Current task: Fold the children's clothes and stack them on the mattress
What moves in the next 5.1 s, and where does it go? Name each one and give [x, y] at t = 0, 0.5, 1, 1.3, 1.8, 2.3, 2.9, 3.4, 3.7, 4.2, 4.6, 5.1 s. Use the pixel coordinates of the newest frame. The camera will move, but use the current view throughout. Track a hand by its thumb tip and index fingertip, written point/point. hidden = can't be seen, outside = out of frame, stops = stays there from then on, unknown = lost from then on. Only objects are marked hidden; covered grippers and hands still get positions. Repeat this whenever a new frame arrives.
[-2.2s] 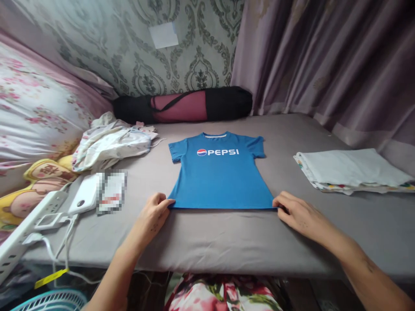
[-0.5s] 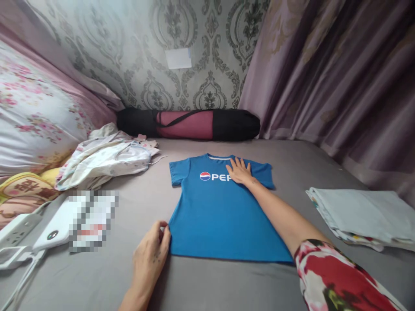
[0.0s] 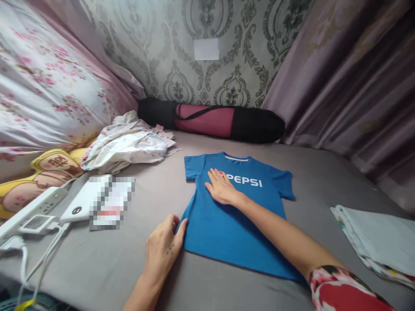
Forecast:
left hand: [183, 222]/[178, 229] [178, 222]/[175, 236] [178, 224]/[174, 237] [177, 227]/[172, 243] [172, 233]/[169, 244] [172, 234]/[168, 241] [219, 201]/[215, 187] [221, 190]/[214, 185] [228, 174]/[223, 165] [221, 161]/[219, 156] [220, 162]/[218, 155] [222, 171]/[218, 167]
right hand: [210, 180]/[212, 169] [214, 162]/[218, 154] [194, 188]/[200, 176] [193, 185]/[202, 172] [188, 199]/[197, 183] [177, 273]/[176, 238] [230, 205]/[231, 190] [245, 194]/[247, 182] [242, 177]/[244, 169] [253, 167]/[258, 162] [249, 167]/[251, 160] [247, 184]/[248, 173]

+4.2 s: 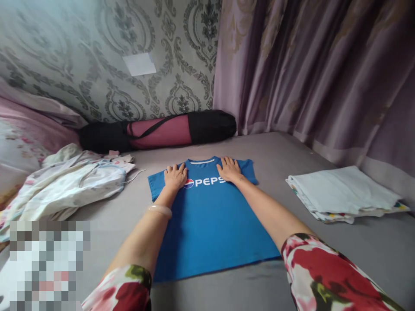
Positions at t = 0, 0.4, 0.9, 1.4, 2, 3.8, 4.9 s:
left hand: [187, 169]/[184, 164] [186, 169]/[184, 163] [189, 179]/[185, 176] [186, 223]/[185, 205] [243, 181]/[244, 182] [216, 167]/[213, 168] [213, 172]/[214, 166]
right hand: [217, 164]/[222, 158] [214, 165]/[215, 158] [214, 183]/[215, 171] [237, 235]/[229, 213] [262, 208]/[257, 210] [251, 259]/[240, 256] [222, 174]/[223, 167]

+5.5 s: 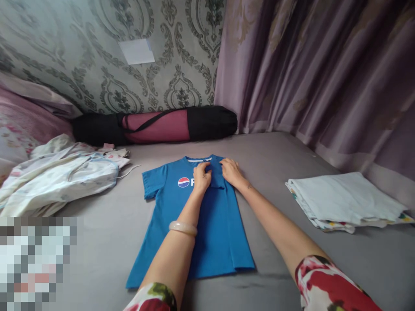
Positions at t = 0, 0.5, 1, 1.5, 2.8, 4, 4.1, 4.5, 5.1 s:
left hand: [210, 171]/[210, 162] [213, 173]/[216, 156] [211, 177]/[219, 170] [211, 178]/[219, 172] [206, 172]/[210, 169] [208, 173]/[213, 171] [207, 173]/[213, 171] [205, 172]/[211, 169] [200, 175]/[205, 172]
right hand: [225, 165]/[220, 162] [225, 168]/[219, 162] [228, 163]/[220, 163] [223, 166]/[224, 169] [215, 177]/[217, 166] [214, 213]/[216, 194] [215, 215]/[217, 196] [215, 235]/[216, 211] [214, 174]/[217, 165]

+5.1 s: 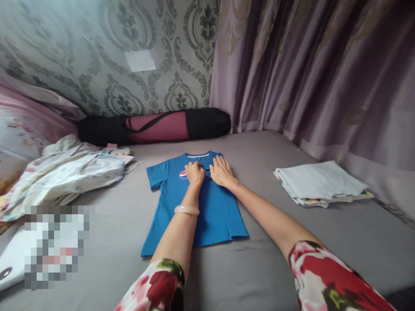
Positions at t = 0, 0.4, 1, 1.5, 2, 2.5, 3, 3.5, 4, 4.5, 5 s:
blue Pepsi T-shirt: [196, 199] [201, 199] [200, 198] [201, 201] [200, 204] [197, 201] [196, 201] [198, 200] [203, 200] [205, 197] [206, 196]
left hand: [199, 168]/[204, 166] [196, 159]/[197, 156] [157, 174]/[158, 172] [156, 178]/[149, 181] unknown
right hand: [211, 166]/[214, 158] [206, 165]/[213, 159] [206, 165]/[212, 158] [194, 163]/[198, 155] [175, 166]/[182, 158] [176, 163]/[173, 166] [182, 153]/[175, 162] [182, 165]/[179, 155] [192, 164]/[187, 158] [192, 166]/[191, 157] [190, 161]/[191, 159]

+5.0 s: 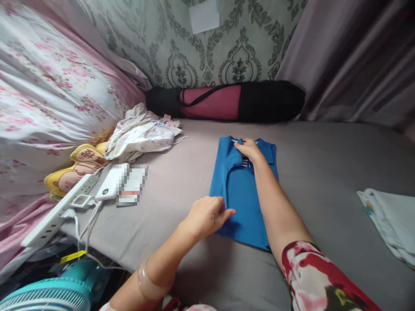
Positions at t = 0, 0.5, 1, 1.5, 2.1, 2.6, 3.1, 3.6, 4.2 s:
left hand: [233, 210]/[223, 212] [228, 154]/[227, 146] [226, 147]/[227, 141] [221, 149]/[225, 141] [217, 141]/[220, 136] [213, 143]/[217, 137] [215, 161]/[218, 154] [213, 190]/[217, 182] [210, 231]/[217, 224]
right hand: [234, 146]/[235, 144] [239, 147]/[237, 149] [236, 147]/[235, 143] [232, 157]/[221, 157] [226, 140]/[225, 134] [218, 150]/[220, 143] [246, 134]/[234, 134] [273, 116]/[263, 119] [273, 254]/[264, 237]

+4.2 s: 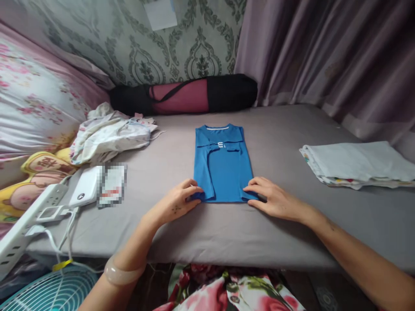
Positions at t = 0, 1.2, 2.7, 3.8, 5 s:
blue Pepsi T-shirt: [222, 164] [222, 163] [222, 163] [223, 163] [221, 153]
left hand: [199, 200]/[205, 193] [218, 182]/[210, 167] [218, 177]/[211, 163] [189, 193]/[206, 187] [198, 165]/[196, 165]
right hand: [250, 200]/[242, 192] [233, 182]/[235, 165] [233, 181]/[233, 166] [262, 196]/[243, 184] [249, 165]/[249, 159]

